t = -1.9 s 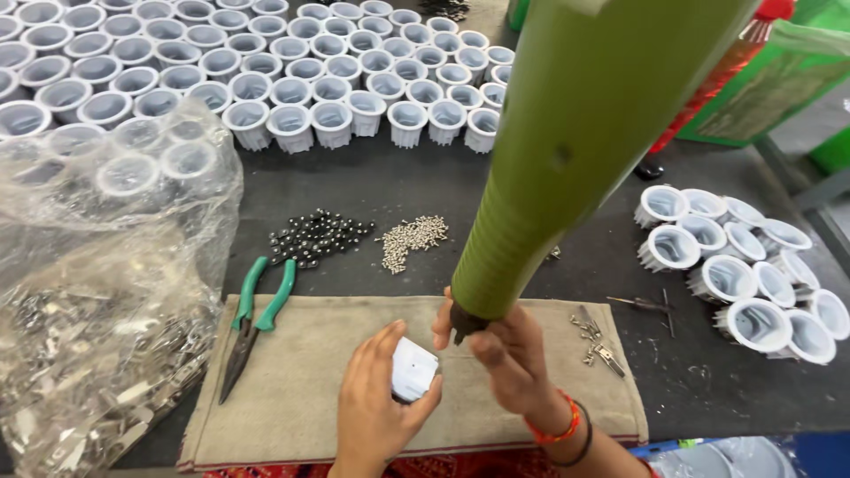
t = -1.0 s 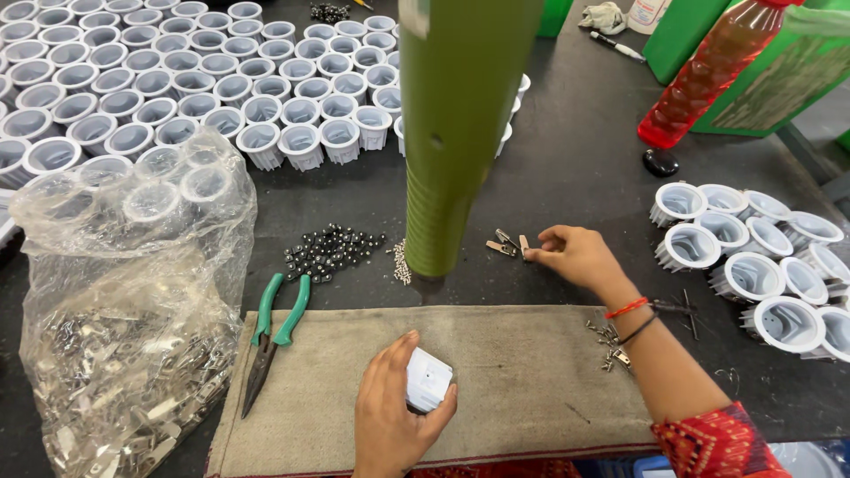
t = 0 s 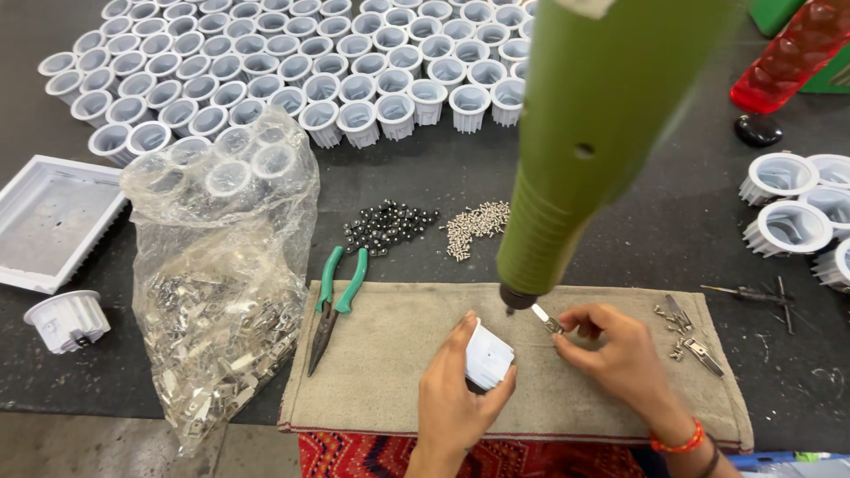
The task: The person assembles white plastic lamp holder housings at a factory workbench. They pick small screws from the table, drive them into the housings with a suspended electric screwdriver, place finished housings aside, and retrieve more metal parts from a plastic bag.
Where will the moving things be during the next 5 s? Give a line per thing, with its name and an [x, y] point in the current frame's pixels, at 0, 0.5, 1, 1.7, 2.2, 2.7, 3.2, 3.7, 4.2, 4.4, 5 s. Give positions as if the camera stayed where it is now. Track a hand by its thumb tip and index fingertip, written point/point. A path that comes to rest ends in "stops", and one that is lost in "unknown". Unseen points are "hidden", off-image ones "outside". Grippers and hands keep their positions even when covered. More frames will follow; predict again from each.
green electric screwdriver: [584, 139] [584, 139] [584, 139] [584, 139] [584, 139] [584, 139] [584, 139] [584, 139] [584, 139] [676, 151] [666, 257]
metal spring clip: [547, 320] [491, 353] [488, 353] [488, 356] [491, 359] [492, 356] [493, 347] [496, 352] stops
left hand: [511, 367]/[466, 313] [509, 375]/[469, 315] [510, 378]/[480, 314] [502, 371]/[490, 320] [504, 373]/[490, 321] [505, 370]/[490, 316] stops
right hand: [558, 339]/[565, 321] [500, 374]/[499, 349] [502, 370]/[500, 352] [467, 263]/[475, 256] [482, 258]/[478, 254] [500, 272]/[495, 267] [509, 369]/[515, 363] [507, 349]/[516, 338] [507, 342]/[514, 334] [641, 175]/[617, 170] [564, 276]/[586, 249]

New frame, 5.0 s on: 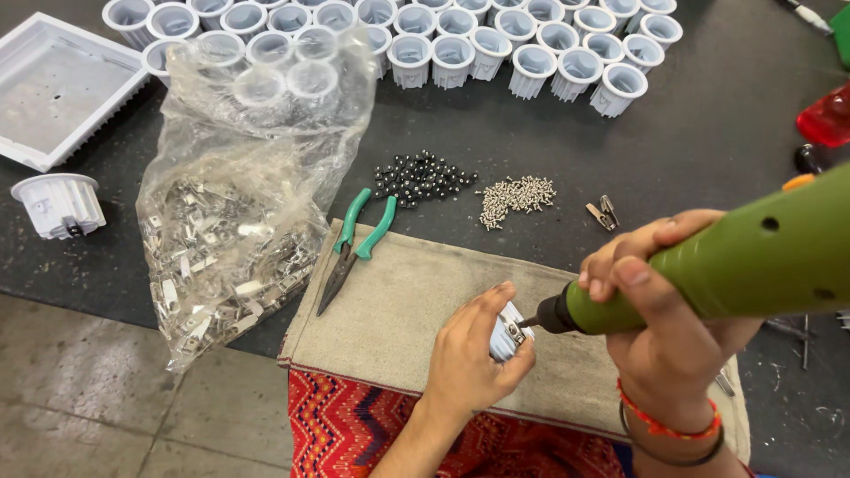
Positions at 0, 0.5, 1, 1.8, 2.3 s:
green electric screwdriver: [724, 266] [720, 279] [722, 298] [697, 330] [776, 213]
right hand: [633, 262]/[666, 238] [618, 275]/[648, 268] [616, 288]/[649, 277] [638, 314]/[681, 273] [628, 309]/[637, 256]

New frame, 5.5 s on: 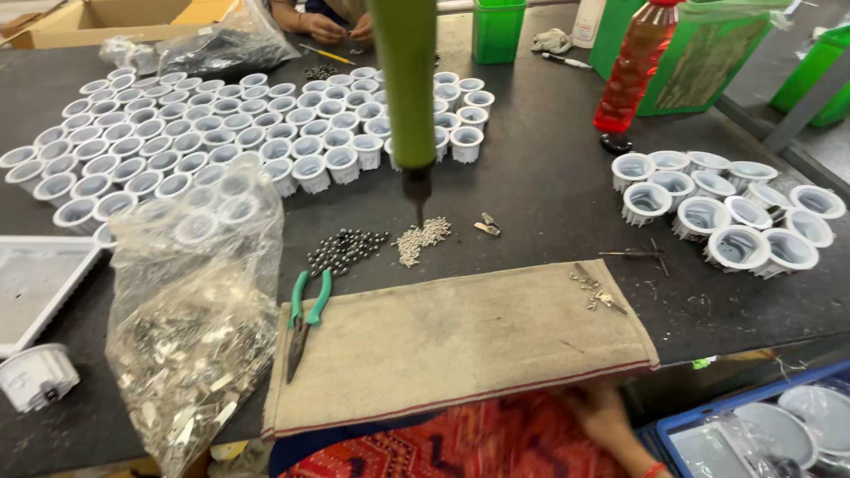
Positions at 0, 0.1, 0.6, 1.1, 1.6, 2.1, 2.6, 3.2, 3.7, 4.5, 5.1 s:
green electric screwdriver: [408, 93] [408, 93] [408, 93] [408, 93] [408, 93] [408, 93] [408, 93] [502, 107] [580, 181] [578, 212] [574, 211]
white plastic lamp housing: [404, 151] [404, 151] [404, 151] [404, 151] [404, 151] [410, 174] [448, 312] [455, 315] stops
left hand: [285, 435]/[275, 453] [282, 441]/[273, 460] [264, 459]/[256, 472] [278, 429]/[270, 432] [412, 196]/[399, 165] [392, 163]/[391, 180] [418, 312]/[421, 296] [443, 318]/[427, 289] [369, 284]/[362, 276] [384, 282]/[376, 274] [376, 274]/[373, 264]
right hand: [559, 382]/[561, 367] [580, 364]/[581, 359] [581, 405]/[579, 391] [536, 346]/[541, 345] [507, 376]/[517, 375] [520, 368]/[527, 368] [534, 343]/[538, 347] [442, 121]/[440, 75] [482, 219]/[487, 198] [471, 237]/[481, 214] [457, 240]/[467, 217]

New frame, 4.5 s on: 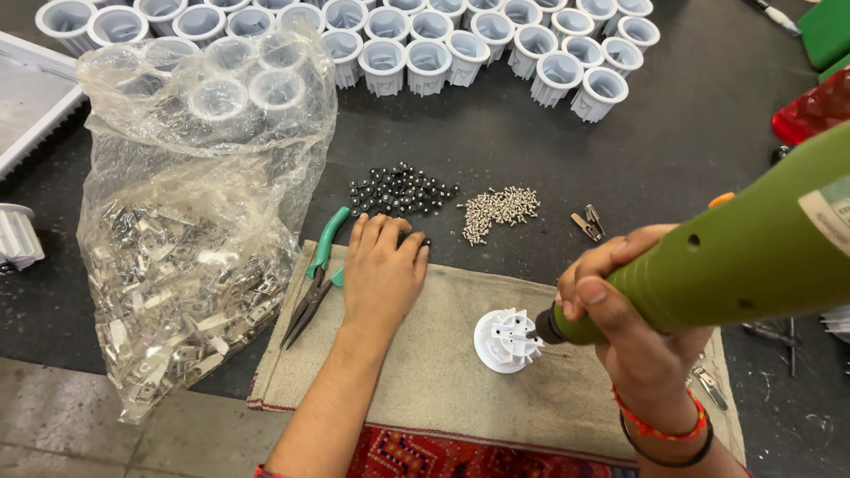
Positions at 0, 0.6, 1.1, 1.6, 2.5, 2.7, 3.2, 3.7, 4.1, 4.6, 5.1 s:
green electric screwdriver: [717, 259] [716, 258] [751, 246] [760, 271] [744, 275] [732, 259] [715, 257] [725, 264] [737, 263] [724, 275] [716, 263]
small black plastic piece with screws: [426, 242] [423, 234] [492, 302] [502, 314] [524, 339] stops
left hand: [424, 249]/[418, 235] [420, 241]/[419, 227] [486, 307]/[485, 298] [518, 345]/[517, 329] [511, 353]/[515, 337] [510, 350]/[510, 339] [506, 347]/[507, 339] [506, 347]/[508, 342] [524, 376]/[506, 305] [535, 377]/[506, 311] [533, 379]/[510, 311]
right hand: [591, 283]/[623, 256] [569, 282]/[601, 255] [619, 280]/[649, 249] [648, 295]/[677, 268] [632, 296]/[663, 269] [618, 286]/[651, 263] [580, 284]/[619, 261] [577, 291]/[618, 266] [613, 289]/[649, 263] [611, 290]/[646, 264] [599, 286]/[631, 259]

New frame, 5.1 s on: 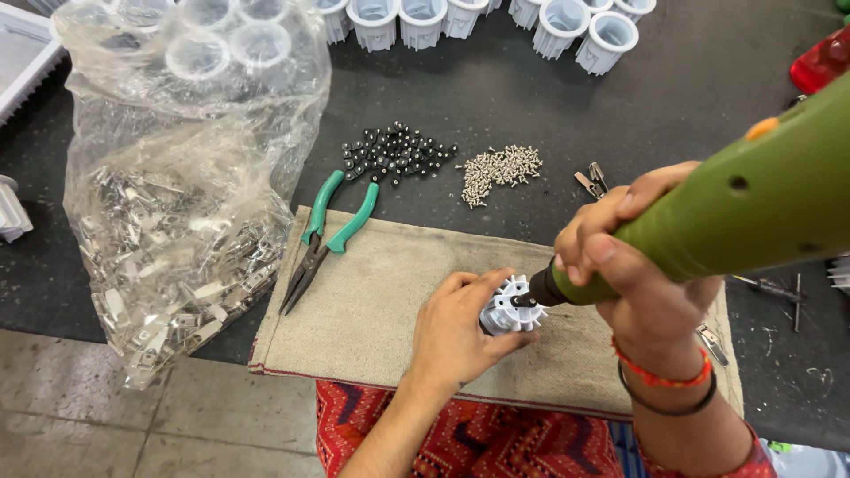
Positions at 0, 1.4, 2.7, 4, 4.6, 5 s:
green electric screwdriver: [724, 212] [765, 182] [711, 235] [653, 32] stops
white plastic lamp housing: [513, 308] [509, 303] [466, 322] [479, 298] stops
metal spring clip: [598, 177] [598, 177] [598, 177] [598, 177] [611, 251] [569, 305]
left hand: [534, 337]/[510, 271] [523, 336]/[507, 263] [503, 337]/[460, 277] [504, 318]/[467, 244] stops
right hand: [601, 238]/[635, 208] [626, 226]/[660, 195] [526, 281]/[566, 237] [627, 163]/[629, 136] [611, 256]/[620, 250] [588, 307]/[571, 285]

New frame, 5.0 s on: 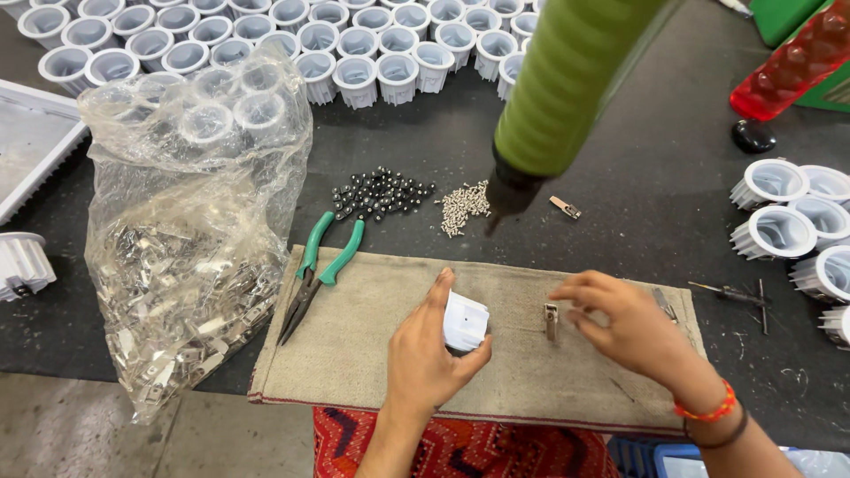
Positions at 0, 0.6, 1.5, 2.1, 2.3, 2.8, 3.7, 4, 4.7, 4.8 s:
metal spring clip: [551, 321] [535, 325] [475, 317] [477, 314] [478, 316] [480, 319] [480, 304] [484, 312] stops
left hand: [486, 338]/[444, 269] [495, 344]/[451, 273] [489, 346]/[461, 276] [493, 330]/[474, 275] [494, 329]/[477, 276] [495, 329]/[473, 276] [498, 337]/[475, 273] [499, 332]/[475, 273] stops
right hand: [569, 322]/[552, 303] [550, 345]/[548, 327] [484, 335]/[487, 315] [498, 286]/[496, 280] [471, 234]/[470, 229] [470, 238]/[469, 232] [496, 327]/[500, 318] [498, 314]/[506, 307] [497, 312]/[499, 304] [498, 310]/[500, 304]

